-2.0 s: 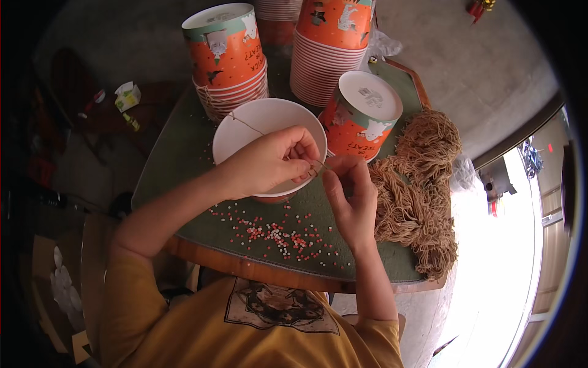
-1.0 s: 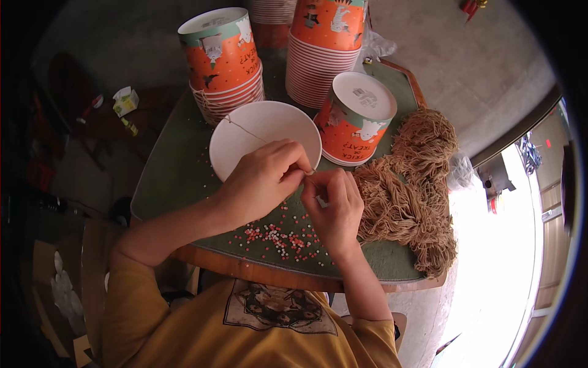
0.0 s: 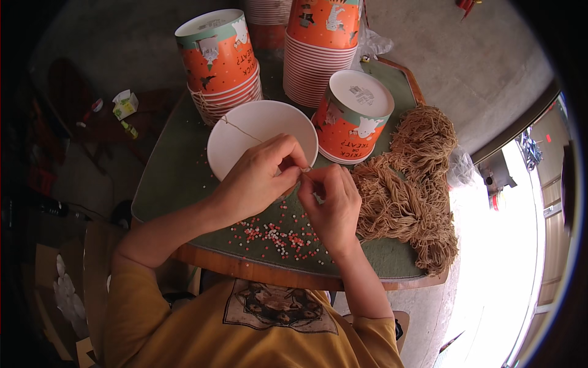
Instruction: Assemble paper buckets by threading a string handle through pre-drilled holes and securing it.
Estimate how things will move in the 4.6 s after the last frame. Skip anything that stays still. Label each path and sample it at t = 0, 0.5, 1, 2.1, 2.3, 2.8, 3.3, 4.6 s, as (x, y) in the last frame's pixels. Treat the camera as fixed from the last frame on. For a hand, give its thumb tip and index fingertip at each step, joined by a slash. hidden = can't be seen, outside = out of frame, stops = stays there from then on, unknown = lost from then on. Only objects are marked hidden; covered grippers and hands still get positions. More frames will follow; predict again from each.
orange paper bucket: (263, 144) (262, 145) (266, 143) (263, 148) (259, 149) (255, 151) (267, 147) (197, 3)
brown twine string: (306, 170) (309, 167) (313, 168) (304, 179) (297, 179) (286, 184) (275, 189) hidden
left hand: (296, 169)/(297, 163) (305, 166)/(301, 153) (308, 172)/(304, 157) (290, 173)/(293, 169) (284, 173)/(287, 169) (277, 210)/(282, 208) (266, 196)/(270, 198) (192, 56)/(161, 10)
right hand: (307, 180)/(313, 181) (316, 168)/(314, 171) (315, 178)/(324, 170) (296, 205)/(297, 199) (291, 207)/(293, 200) (282, 232)/(281, 225) (274, 243)/(267, 237) outside

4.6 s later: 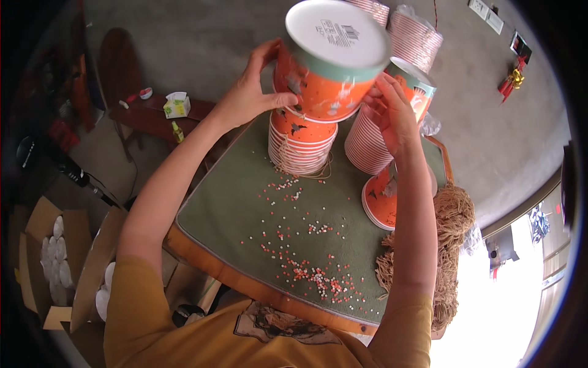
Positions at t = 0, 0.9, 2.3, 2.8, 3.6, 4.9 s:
orange paper bucket: (329, 63) (306, 95) (309, 101) stops
orange paper bucket: hidden hidden (383, 192) (359, 143) (399, 130) (321, 213)
orange paper bucket: hidden hidden (389, 191) (385, 171) (392, 188) (394, 180)
orange paper bucket: (390, 193) (390, 193) (421, 185) (447, 173) (436, 184) (436, 184)
left hand: (297, 103)/(276, 42) (284, 109)/(274, 77) (381, 183)/(383, 188) (374, 175)/(373, 175) (410, 139)/(407, 133) (322, 289)/(320, 283)
right hand: (380, 78)/(374, 75) (322, 116)/(338, 102) (451, 196)/(453, 197) (469, 198)/(468, 200) (406, 211)/(423, 185) (349, 294)/(350, 279)

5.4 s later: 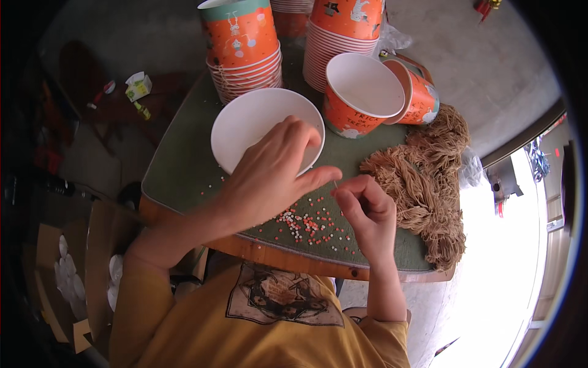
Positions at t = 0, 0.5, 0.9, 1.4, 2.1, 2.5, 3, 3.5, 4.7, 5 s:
orange paper bucket: (266, 134) (243, 145) (242, 145) (244, 146) (244, 149) (247, 153) stops
brown twine string: (336, 187) (293, 182) (293, 179) (286, 173) (287, 170) (293, 188) (300, 157) (308, 168) (299, 174) (303, 180)
left hand: (324, 179)/(310, 149) (239, 193)/(270, 166) (239, 196)/(272, 162) (251, 182)/(276, 153) (282, 149)/(280, 151) (296, 162)/(300, 164) (302, 166)/(305, 175) (300, 162)/(304, 171) (290, 169)/(294, 161) (290, 173)/(298, 158)
right hand: (336, 195)/(336, 198) (296, 189)/(300, 191) (294, 186)/(300, 189) (286, 179)/(291, 180) (290, 178)/(293, 180) (295, 206)/(295, 208) (315, 136)/(301, 149) (299, 177)/(306, 179) (305, 186)/(299, 172) (313, 174)/(310, 167)

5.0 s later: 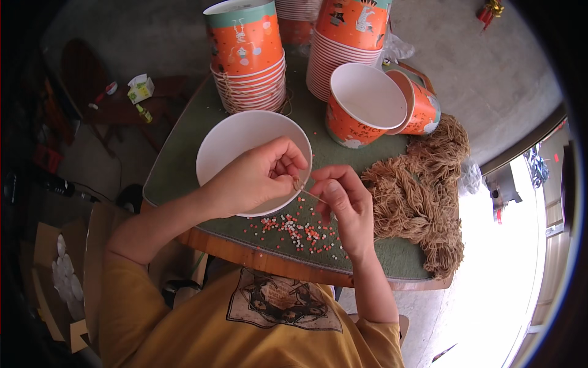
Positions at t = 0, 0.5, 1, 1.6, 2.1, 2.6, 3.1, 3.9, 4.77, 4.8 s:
orange paper bucket: (254, 163) (255, 163) (255, 162) (253, 163) (253, 163) (253, 162) (253, 161) (231, 167) (227, 154) (227, 154)
brown twine string: (307, 191) (295, 180) (294, 182) (292, 184) (301, 186) (302, 188) (299, 192) (264, 231) (238, 235) (237, 235)
left hand: (294, 184)/(302, 170) (289, 186)/(305, 163) (285, 187)/(296, 176) (285, 186)/(287, 178) (296, 187)/(298, 167) (295, 188)/(305, 163) (290, 180)/(288, 177) (231, 226)/(222, 217) (226, 210)/(235, 216) (225, 210)/(234, 214)
right hand: (317, 186)/(313, 179) (301, 185)/(309, 178) (299, 190)/(308, 187) (294, 196)/(304, 190) (305, 189)/(312, 185) (305, 192)/(313, 188) (305, 197)/(310, 201) (266, 248)/(261, 251) (248, 256)/(249, 255) (248, 257)/(249, 255)

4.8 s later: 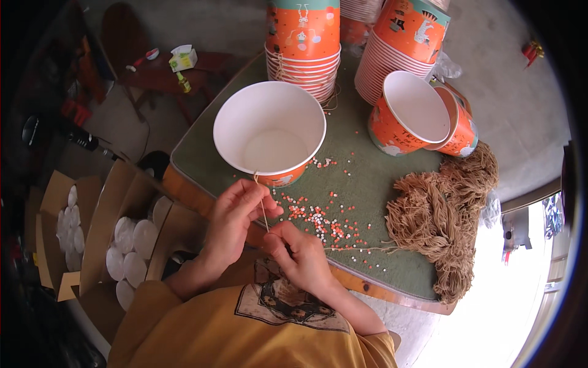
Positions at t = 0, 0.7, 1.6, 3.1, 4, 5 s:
orange paper bucket: (270, 132) (274, 128) (336, 130) (330, 130) (326, 126) (324, 128)
brown twine string: (265, 216) (255, 208) (355, 150) (356, 164) (369, 166) (355, 139)
left hand: (258, 187)/(266, 194) (250, 171)/(261, 176) (298, 112)/(294, 111) (328, 217)/(322, 212) (316, 168)/(325, 155) (327, 170)/(337, 164)
right hand: (269, 241)/(271, 239) (261, 244)/(262, 241) (429, 173)/(425, 164) (337, 222)/(341, 210) (406, 191)/(401, 190) (343, 193)/(351, 190)

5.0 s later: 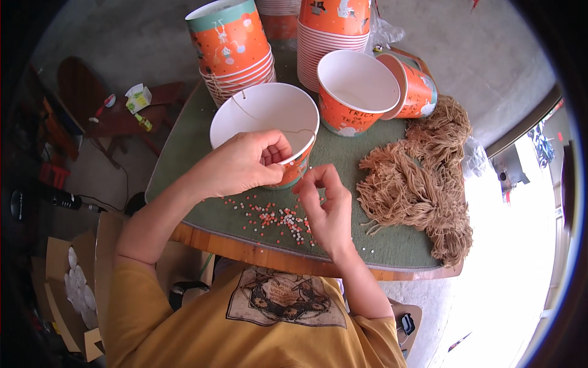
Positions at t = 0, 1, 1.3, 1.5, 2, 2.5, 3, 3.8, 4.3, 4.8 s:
brown twine string: (299, 134) (298, 155) (301, 157) (303, 155) (306, 156) (305, 143) (311, 137) (312, 148) (306, 150) (307, 156)
left hand: (279, 172)/(287, 164) (280, 177)/(291, 159) (289, 168)/(295, 164) (289, 164)/(289, 169) (289, 142)/(285, 142) (303, 156)/(305, 146) (313, 146)/(315, 147) (312, 143)/(313, 151) (303, 149)/(308, 148) (299, 155)/(305, 145)
right hand: (303, 189)/(309, 184) (298, 175)/(296, 182) (298, 176)/(297, 181) (299, 175)/(298, 181) (314, 163)/(319, 161) (308, 145)/(306, 150) (318, 133)/(315, 128) (306, 165)/(314, 161) (311, 166)/(310, 154) (310, 164)/(318, 158)

